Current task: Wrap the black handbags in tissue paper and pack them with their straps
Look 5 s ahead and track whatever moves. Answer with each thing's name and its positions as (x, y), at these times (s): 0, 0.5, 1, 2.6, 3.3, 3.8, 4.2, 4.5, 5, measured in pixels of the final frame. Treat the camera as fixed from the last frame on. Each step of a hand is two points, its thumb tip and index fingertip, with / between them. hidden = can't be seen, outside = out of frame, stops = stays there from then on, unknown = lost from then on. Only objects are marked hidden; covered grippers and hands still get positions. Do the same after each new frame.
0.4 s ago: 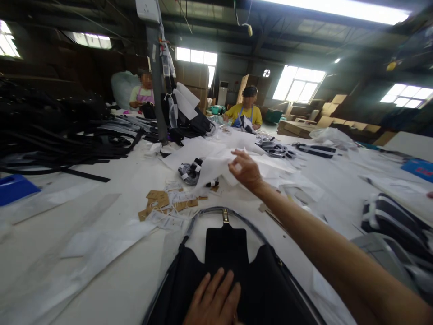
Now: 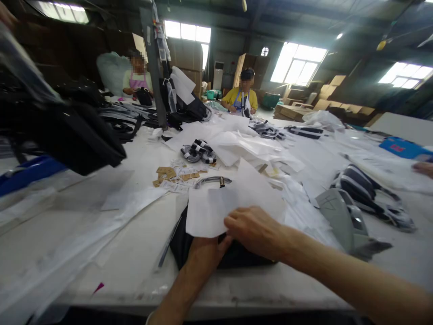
black handbag with gold clasp: (223, 238) (228, 246) (229, 245) (227, 240) stops
white tissue paper sheet: (230, 200) (232, 223) (229, 223) (225, 223) (228, 229) (228, 231) (225, 227) (226, 230) (226, 234)
left hand: (228, 235)/(228, 224) (211, 251)/(220, 240) (211, 255)/(215, 244) (224, 270)/(227, 245) (231, 254)/(232, 245) (230, 254)/(240, 247) (217, 229)/(223, 227) (220, 219)/(224, 216) (224, 217)/(219, 215)
right hand: (231, 227)/(232, 231) (230, 256)/(222, 246) (236, 278)/(224, 234) unknown

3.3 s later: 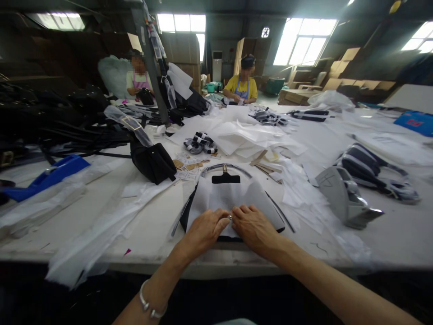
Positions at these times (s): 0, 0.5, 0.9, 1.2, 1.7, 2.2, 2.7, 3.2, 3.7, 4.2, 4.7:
white tissue paper sheet: (227, 206) (228, 207) (225, 205) (227, 208) (227, 212) (228, 211) (228, 214) (230, 215) (229, 214) (228, 213) (224, 213)
left hand: (229, 224)/(231, 217) (230, 225)/(239, 220) (218, 206)/(223, 205) (221, 199)/(225, 196) (225, 197)/(220, 196) (227, 198)/(220, 195) (205, 194)/(210, 189) (206, 195)/(210, 190) (212, 196)/(219, 192) (235, 235)/(239, 227) (231, 239)/(238, 225)
right hand: (235, 224)/(233, 224) (232, 198)/(230, 202) (224, 199)/(222, 195) (224, 198)/(224, 198) (225, 192)/(230, 196) (231, 185)/(237, 170) (234, 201)/(227, 198) (234, 220)/(225, 212) (231, 221)/(225, 213) (233, 217)/(228, 219) (232, 216)/(231, 217)

